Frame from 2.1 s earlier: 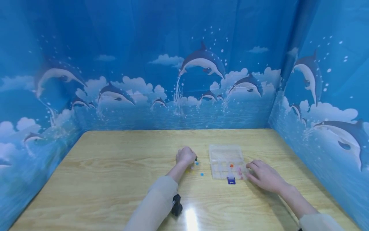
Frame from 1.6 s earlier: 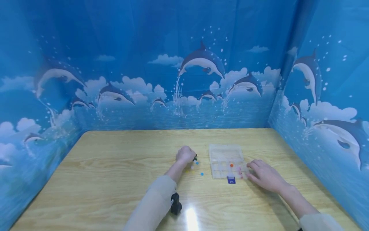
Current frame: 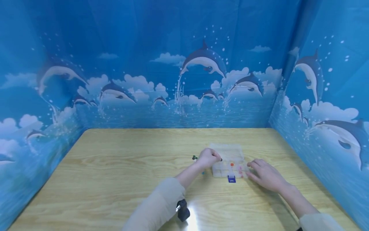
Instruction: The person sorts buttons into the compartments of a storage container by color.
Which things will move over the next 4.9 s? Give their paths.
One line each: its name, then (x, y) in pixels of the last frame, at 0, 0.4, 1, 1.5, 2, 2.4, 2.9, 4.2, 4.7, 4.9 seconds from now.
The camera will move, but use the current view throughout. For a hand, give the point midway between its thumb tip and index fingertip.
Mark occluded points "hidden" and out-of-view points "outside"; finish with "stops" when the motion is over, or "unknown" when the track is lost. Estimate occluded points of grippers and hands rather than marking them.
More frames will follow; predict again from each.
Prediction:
black button: (221, 160) (225, 161) (232, 165) (235, 168) (234, 169) (235, 169) (232, 171) stops
left hand: (220, 160) (224, 162) (230, 166) (233, 168) (233, 169) (233, 169) (233, 168) (214, 161) (201, 158) (198, 157)

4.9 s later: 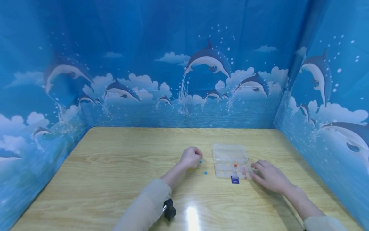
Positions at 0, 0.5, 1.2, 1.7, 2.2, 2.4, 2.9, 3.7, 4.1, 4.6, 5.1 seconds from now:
dark green button: (197, 156) (197, 156) (197, 156) (197, 156) hidden hidden hidden hidden hidden (198, 156) (206, 155)
left hand: (201, 157) (194, 157) (192, 157) (195, 157) (196, 156) (197, 156) (196, 157) (198, 157) (197, 159) (197, 155) (205, 155)

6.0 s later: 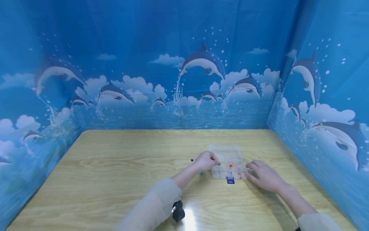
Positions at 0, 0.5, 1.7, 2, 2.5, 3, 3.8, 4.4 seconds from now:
dark green button: (219, 164) (224, 168) (222, 173) stops
left hand: (218, 164) (224, 168) (217, 162) (210, 160) (202, 158) (197, 157) (196, 160) (195, 161)

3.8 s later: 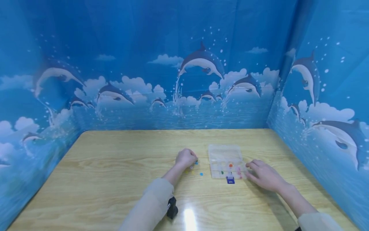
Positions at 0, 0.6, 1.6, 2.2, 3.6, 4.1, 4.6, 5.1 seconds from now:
dark green button: hidden hidden (197, 161) (198, 158) (222, 167) (225, 169) (226, 168) (226, 172)
left hand: (196, 160) (195, 161) (195, 162) (196, 157) (221, 166) (224, 169) stops

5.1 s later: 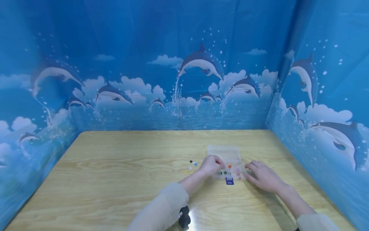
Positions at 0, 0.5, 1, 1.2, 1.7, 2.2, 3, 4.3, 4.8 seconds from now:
left hand: (224, 168) (215, 162) (206, 159) (203, 158) (197, 160) (196, 163) (195, 165) (195, 165) (197, 162)

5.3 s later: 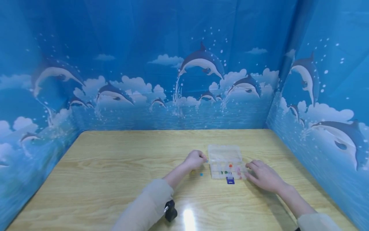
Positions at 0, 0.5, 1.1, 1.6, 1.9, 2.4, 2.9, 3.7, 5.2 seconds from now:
light blue button: (206, 161) (211, 161) (218, 161) (221, 161) (222, 162) (223, 163) stops
left hand: (206, 161) (211, 161) (216, 160) (220, 162) (221, 162) (222, 164) (217, 158) (205, 160) (200, 172)

